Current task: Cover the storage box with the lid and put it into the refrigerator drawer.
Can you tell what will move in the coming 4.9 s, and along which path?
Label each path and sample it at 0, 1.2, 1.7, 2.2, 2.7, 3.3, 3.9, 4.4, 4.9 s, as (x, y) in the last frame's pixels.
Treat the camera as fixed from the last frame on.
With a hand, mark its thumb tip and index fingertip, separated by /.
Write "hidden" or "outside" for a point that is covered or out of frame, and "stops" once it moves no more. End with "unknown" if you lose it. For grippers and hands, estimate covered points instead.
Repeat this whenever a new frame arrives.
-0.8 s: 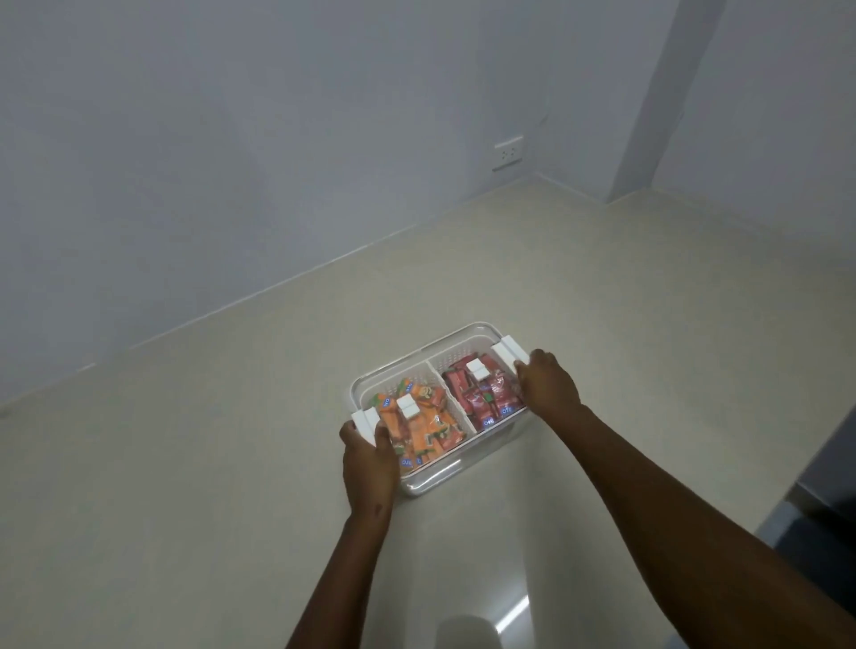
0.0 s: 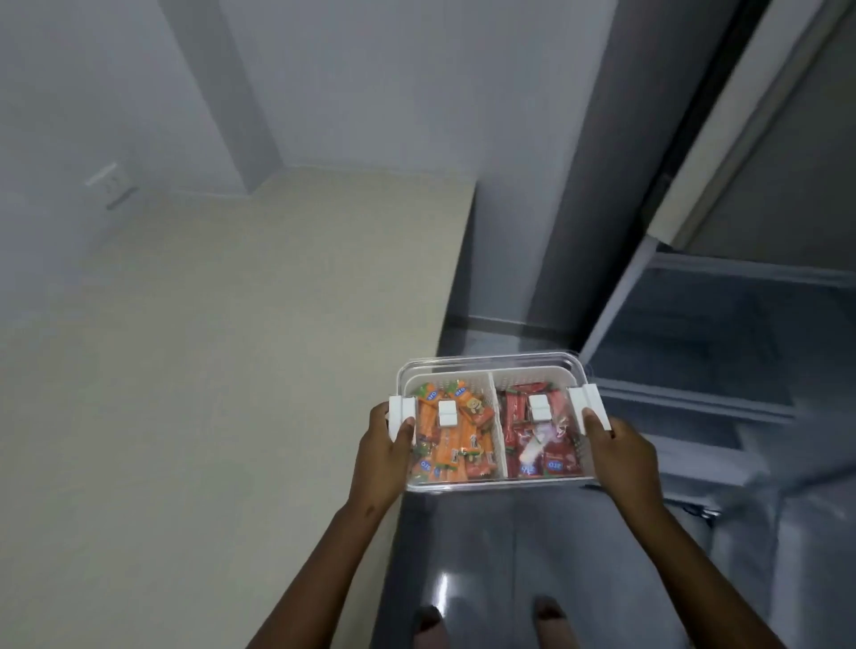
clear lidded storage box with snack packets: (495, 426) (648, 382) (644, 359) (639, 343) (636, 327) (631, 335) stops
lower refrigerator door: (809, 562) (809, 562) (809, 562) (809, 562) (809, 562) (809, 562) (809, 562) outside outside
left hand: (410, 416)/(403, 402) (605, 364)/(592, 364) (625, 375)/(615, 346) (624, 381)/(624, 346) (610, 364)/(620, 332) (697, 377)/(704, 355) outside outside outside
right hand: (593, 408)/(587, 432) (731, 375)/(729, 395) (705, 378)/(708, 379) (654, 386)/(686, 354) (651, 367)/(683, 332) (743, 378)/(764, 363) outside unknown

